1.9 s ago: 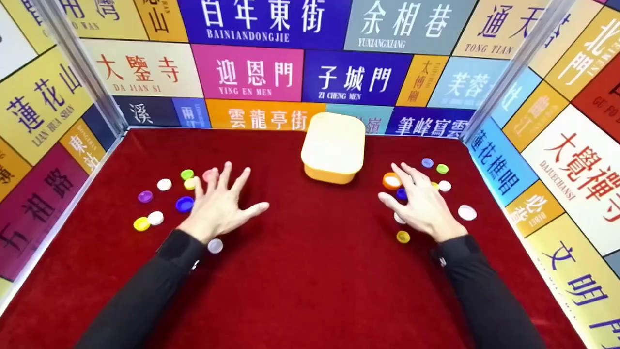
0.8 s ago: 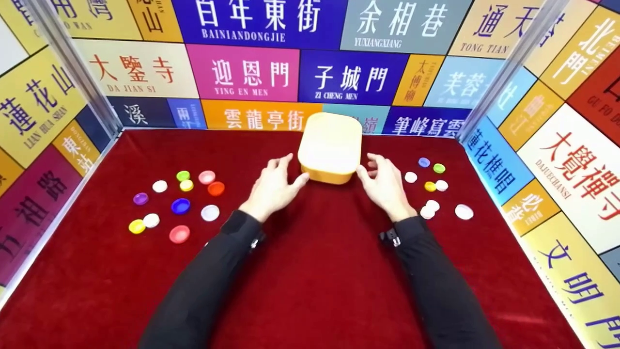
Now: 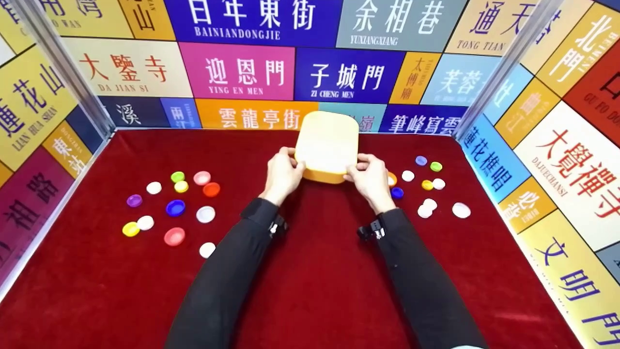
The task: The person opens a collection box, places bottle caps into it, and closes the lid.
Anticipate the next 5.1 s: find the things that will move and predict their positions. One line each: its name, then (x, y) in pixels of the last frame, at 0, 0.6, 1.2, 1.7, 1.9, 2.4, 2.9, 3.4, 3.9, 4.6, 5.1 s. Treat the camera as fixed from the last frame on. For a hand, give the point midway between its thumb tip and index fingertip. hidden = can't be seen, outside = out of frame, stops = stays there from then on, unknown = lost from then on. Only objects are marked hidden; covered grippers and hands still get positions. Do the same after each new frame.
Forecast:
yellow plastic box: (326, 160) (325, 164) (324, 170) (323, 180) (323, 185) (321, 194) (319, 203) (317, 209) (314, 218) (313, 222) (313, 224)
yellow box lid: (327, 142) (326, 145) (325, 154) (324, 164) (323, 168) (321, 178) (318, 187) (316, 196) (313, 207) (313, 211) (312, 213)
left hand: (305, 152) (303, 156) (303, 167) (300, 169) (299, 171) (298, 183) (295, 194) (291, 192) (279, 181) (272, 187) (264, 195)
right hand: (358, 157) (356, 160) (357, 169) (357, 178) (358, 182) (357, 192) (357, 201) (357, 206) (358, 208) (358, 202) (362, 196)

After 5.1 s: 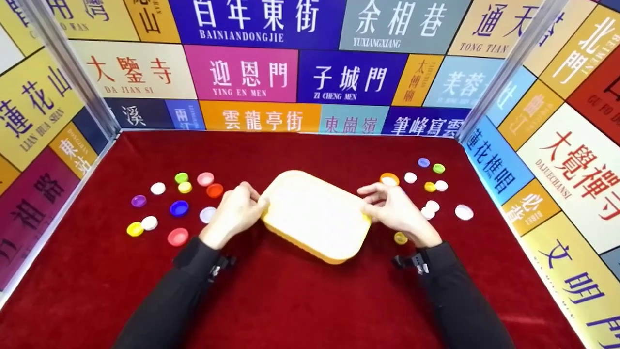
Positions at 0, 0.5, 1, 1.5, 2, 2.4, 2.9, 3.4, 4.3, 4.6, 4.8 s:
yellow box lid: (315, 214) (318, 218) (320, 216) (319, 214) (318, 215) (318, 214) (318, 214) (318, 211) (322, 189) (326, 174) (332, 168)
left hand: (267, 196) (269, 215) (273, 220) (276, 201) (277, 202) (277, 203) (277, 202) (274, 199) (275, 204) stops
right hand: (365, 197) (366, 187) (368, 187) (367, 186) (343, 204) (327, 243) (328, 240) (330, 233) (357, 193) (367, 181) (373, 176)

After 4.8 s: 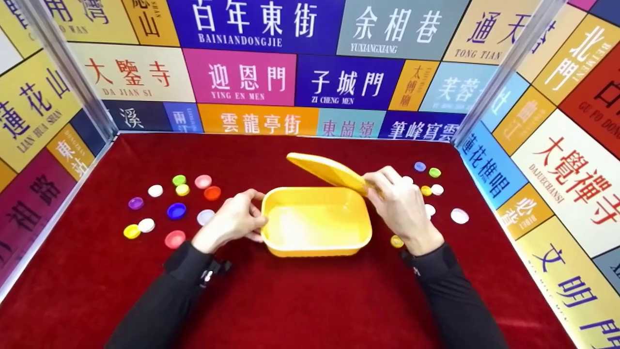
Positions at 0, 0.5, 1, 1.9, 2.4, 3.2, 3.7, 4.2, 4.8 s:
yellow box lid: (329, 172) (343, 158) (352, 139) (356, 154) (354, 160) stops
right hand: (369, 179) (377, 164) (381, 146) (379, 159) (382, 163) (383, 156) (386, 169) (387, 178) (387, 176)

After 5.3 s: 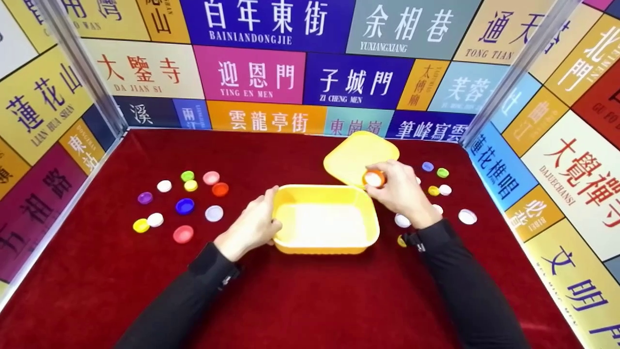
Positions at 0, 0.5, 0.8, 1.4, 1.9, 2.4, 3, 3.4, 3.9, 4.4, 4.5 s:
orange cap with white liner: (374, 179) (341, 200) (333, 222) stops
right hand: (372, 173) (340, 199) (336, 219) (332, 210) (342, 201) (365, 181) (398, 180) (400, 190) (399, 196) stops

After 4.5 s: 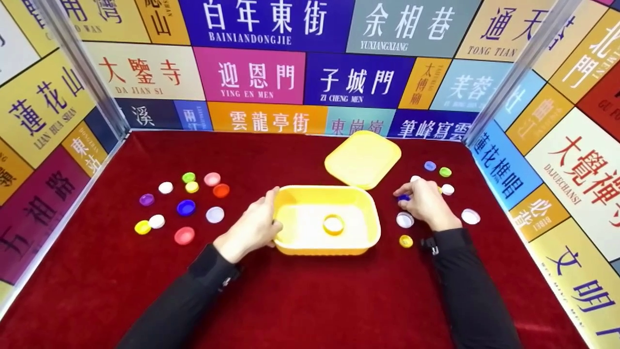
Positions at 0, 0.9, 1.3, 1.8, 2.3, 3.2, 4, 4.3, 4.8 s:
small dark blue bottle cap: (403, 198) (395, 188) (377, 189) (352, 217) (353, 237) stops
right hand: (401, 196) (393, 186) (376, 186) (351, 215) (349, 223) (357, 204) (397, 184) (413, 184) (434, 195)

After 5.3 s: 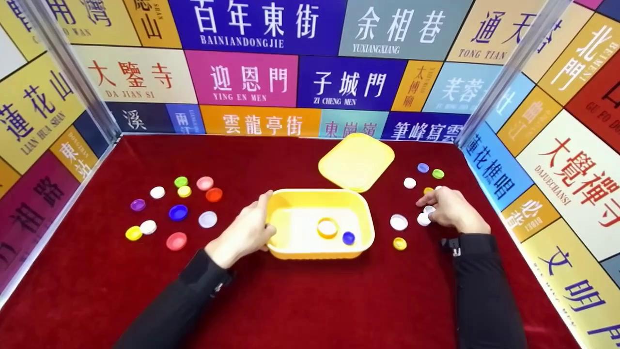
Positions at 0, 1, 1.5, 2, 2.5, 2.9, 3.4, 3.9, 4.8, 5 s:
white bottle cap: (429, 210) (423, 204) (412, 198) (393, 197) (369, 201) (348, 213) (346, 220) stops
right hand: (430, 207) (423, 198) (412, 193) (394, 193) (367, 198) (347, 210) (346, 216) (345, 214) (349, 207) (351, 204)

